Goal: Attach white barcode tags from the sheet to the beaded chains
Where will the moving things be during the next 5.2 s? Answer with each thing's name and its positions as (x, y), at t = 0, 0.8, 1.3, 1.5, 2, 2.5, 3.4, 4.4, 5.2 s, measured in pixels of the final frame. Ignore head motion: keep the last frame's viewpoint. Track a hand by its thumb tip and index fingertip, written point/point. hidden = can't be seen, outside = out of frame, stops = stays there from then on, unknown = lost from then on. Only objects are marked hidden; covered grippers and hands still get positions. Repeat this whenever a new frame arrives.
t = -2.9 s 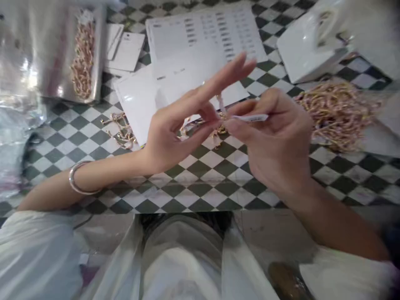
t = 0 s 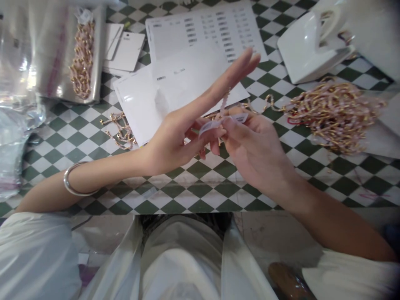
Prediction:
pink and gold beaded chain: (224, 103) (224, 113) (224, 112) (223, 107) (223, 107) (224, 107) (225, 117) (221, 119) (223, 121)
white barcode tag: (227, 120) (226, 124) (229, 123) (234, 121) (244, 120) (246, 123) (245, 124) (239, 122) (243, 114)
left hand: (211, 124)/(271, 46) (210, 131)/(269, 62) (220, 125)/(265, 55) (222, 125)/(258, 50) (228, 139)/(267, 53) (220, 118)/(288, 31) (220, 120)/(258, 87) unknown
right hand: (225, 115)/(229, 129) (218, 121)/(234, 133) (219, 121)/(241, 131) (223, 120)/(246, 130) (222, 120)/(253, 131) (223, 122)/(251, 132) (224, 129)/(250, 133) (221, 128)/(242, 129) (227, 119)/(235, 121)

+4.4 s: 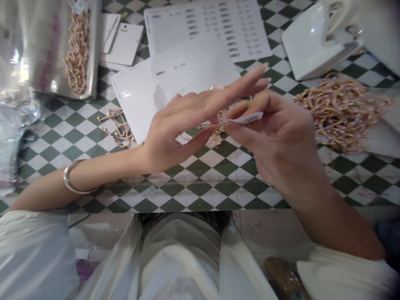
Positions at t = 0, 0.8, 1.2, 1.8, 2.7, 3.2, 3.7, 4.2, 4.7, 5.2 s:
pink and gold beaded chain: (223, 116) (225, 119) (224, 120) (226, 119) (226, 118) (224, 118) (224, 109) (216, 107) stops
white barcode tag: (242, 119) (247, 111) (240, 116) (238, 117) (240, 118) (244, 118) (242, 124) (241, 126) (237, 123) (233, 122)
right hand: (222, 125)/(244, 127) (229, 117)/(238, 118) (225, 119)/(231, 124) (224, 123)/(232, 125) (223, 126)/(229, 126) (225, 126)/(233, 123) (231, 124)/(249, 133) (225, 126)/(245, 135) (236, 119)/(246, 133) (247, 119)/(261, 131)

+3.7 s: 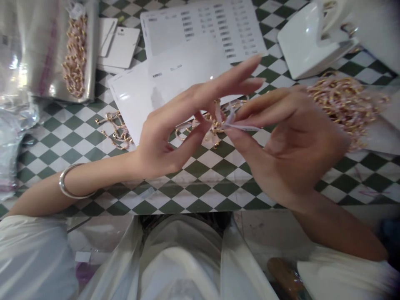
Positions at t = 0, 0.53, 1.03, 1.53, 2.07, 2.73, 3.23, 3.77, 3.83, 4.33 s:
pink and gold beaded chain: (218, 110) (209, 108) (208, 105) (209, 107) (209, 105) (204, 105) (203, 104) (207, 109) (206, 108) (200, 96)
white barcode tag: (236, 125) (234, 127) (231, 124) (227, 123) (228, 127) (228, 129) (234, 130) (225, 131) (226, 129) (222, 117)
right hand: (225, 125)/(243, 134) (220, 127)/(239, 136) (230, 120)/(241, 133) (242, 119)/(256, 131) (232, 129)/(242, 135) unknown

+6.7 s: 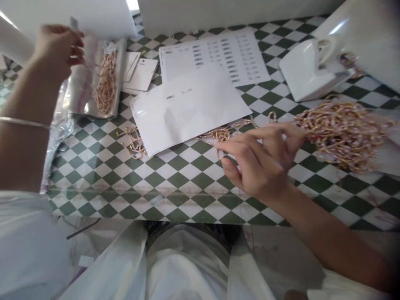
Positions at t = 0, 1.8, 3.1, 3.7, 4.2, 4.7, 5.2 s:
pink and gold beaded chain: (214, 143) (220, 86) (199, 153) (206, 145) (211, 146) (211, 148) (215, 144)
left hand: (86, 19)/(82, 46) (214, 131)/(214, 127) (200, 157)/(198, 155) (193, 154)/(191, 155) (198, 154)/(195, 155) (193, 150)/(191, 156) (190, 149)/(192, 155)
right hand: (217, 159)/(216, 149) (270, 108)/(273, 95) (195, 159)/(193, 173) (204, 156)/(206, 157) (206, 149)/(210, 160) (208, 147)/(214, 166) (208, 149)/(207, 150)

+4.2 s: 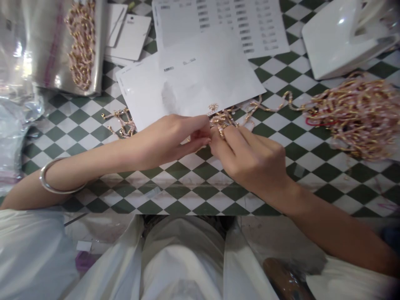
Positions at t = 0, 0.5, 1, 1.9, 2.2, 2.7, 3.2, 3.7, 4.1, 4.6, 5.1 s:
pink and gold beaded chain: (220, 131) (220, 132) (226, 127) (238, 133) (239, 135) (235, 135) (252, 130) (249, 125) (244, 126) (228, 126) (222, 145)
left hand: (204, 140)/(200, 142) (197, 136)/(195, 143) (195, 135)/(197, 142) (210, 137)/(206, 142) (216, 139)/(210, 142) (211, 137)/(208, 143) (212, 130)/(208, 136) (215, 141)/(210, 146) (214, 153)/(212, 158) (222, 170)/(221, 173) (222, 144)/(216, 151)
right hand: (215, 134)/(216, 148) (216, 132)/(221, 154) (217, 134)/(213, 136) (221, 135)/(217, 147) (225, 138)/(223, 145) (221, 138)/(217, 146) (265, 129)/(264, 150) (269, 90)/(257, 73) (281, 89)/(251, 74) (257, 99)/(231, 80) (210, 147)/(217, 144)

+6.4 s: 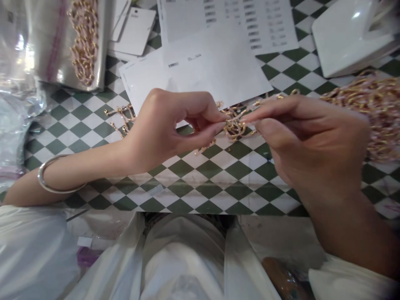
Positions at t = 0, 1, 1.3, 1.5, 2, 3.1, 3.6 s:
pink and gold beaded chain: (236, 124) (236, 122) (235, 122) (234, 122) (235, 123) (250, 117) (256, 112)
left hand: (225, 129)/(220, 127) (207, 123)/(211, 128) (207, 119)/(210, 129) (210, 119)/(210, 131) (206, 121)/(211, 130) (230, 136)/(230, 148) (225, 152)/(247, 143)
right hand: (255, 115)/(239, 117) (260, 112)/(246, 115) (256, 112)/(244, 115) (256, 115)/(243, 118) (255, 114)/(242, 117) (264, 106)/(263, 77) (269, 103)/(265, 71)

